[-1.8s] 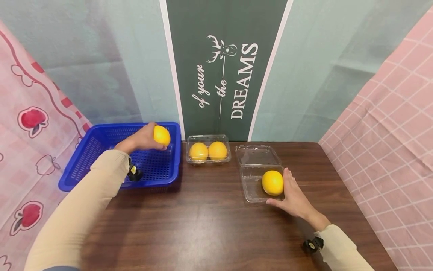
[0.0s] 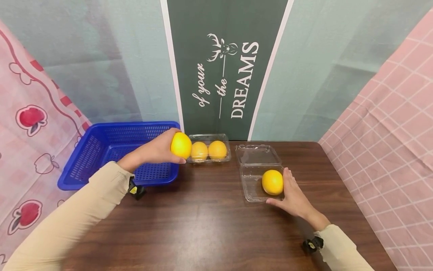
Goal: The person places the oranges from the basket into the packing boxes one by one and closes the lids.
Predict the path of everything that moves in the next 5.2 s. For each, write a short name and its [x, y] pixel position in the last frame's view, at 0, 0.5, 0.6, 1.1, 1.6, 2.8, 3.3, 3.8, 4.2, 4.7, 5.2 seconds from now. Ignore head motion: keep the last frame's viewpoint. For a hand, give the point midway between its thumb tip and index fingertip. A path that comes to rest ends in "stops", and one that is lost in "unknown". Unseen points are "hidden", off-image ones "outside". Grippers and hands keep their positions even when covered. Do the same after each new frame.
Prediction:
orange: [181, 146] [191, 152] [193, 153] [204, 161] [219, 164] [247, 175] [254, 178] [259, 182] [259, 179] [258, 180] [257, 184]
left hand: [186, 148] [196, 153] [198, 154] [211, 163] [226, 166] [254, 177] [260, 181] [266, 185] stops

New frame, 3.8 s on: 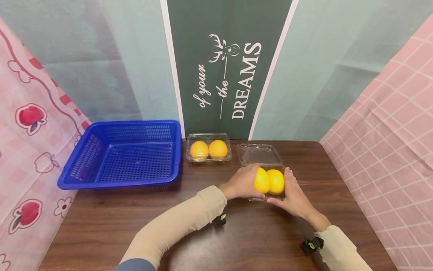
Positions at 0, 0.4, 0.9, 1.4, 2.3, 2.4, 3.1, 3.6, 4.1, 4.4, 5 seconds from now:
left hand: [269, 182] [270, 180] [268, 180] [269, 180] [268, 173] [267, 171] [251, 163] [247, 162] [246, 161] [247, 161] [251, 160]

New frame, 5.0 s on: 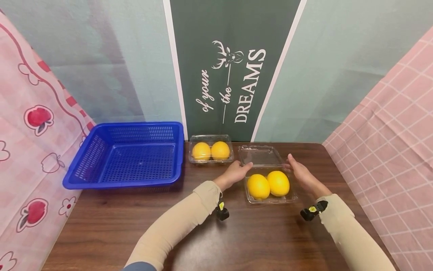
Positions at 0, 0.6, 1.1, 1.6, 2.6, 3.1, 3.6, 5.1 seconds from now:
left hand: [252, 165] [251, 165] [251, 166] [250, 161] [253, 154] [255, 159] [258, 164] [252, 185]
right hand: [294, 159] [293, 157] [295, 156] [298, 152] [307, 150] [307, 155] [308, 161] [305, 189]

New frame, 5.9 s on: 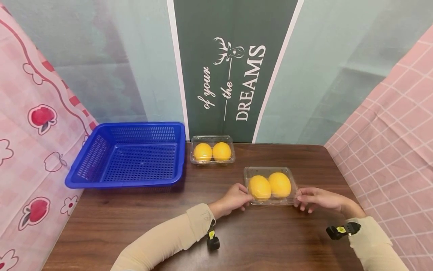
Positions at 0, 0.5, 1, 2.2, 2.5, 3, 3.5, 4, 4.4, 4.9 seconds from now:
left hand: [256, 200] [257, 199] [257, 199] [257, 199] [258, 199] [259, 205] [259, 207] stops

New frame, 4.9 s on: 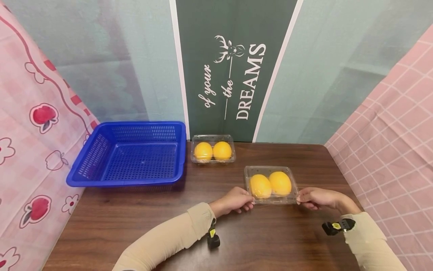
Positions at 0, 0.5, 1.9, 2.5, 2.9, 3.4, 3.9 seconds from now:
orange: [260, 187] [260, 184] [252, 160] [250, 155] stops
clear plastic clamshell box: [271, 184] [270, 182] [261, 157] [259, 153] stops
orange: [280, 184] [279, 182] [270, 157] [267, 153] stops
left hand: [259, 205] [258, 202] [252, 173] [250, 165] stops
right hand: [308, 205] [305, 202] [290, 172] [286, 168] stops

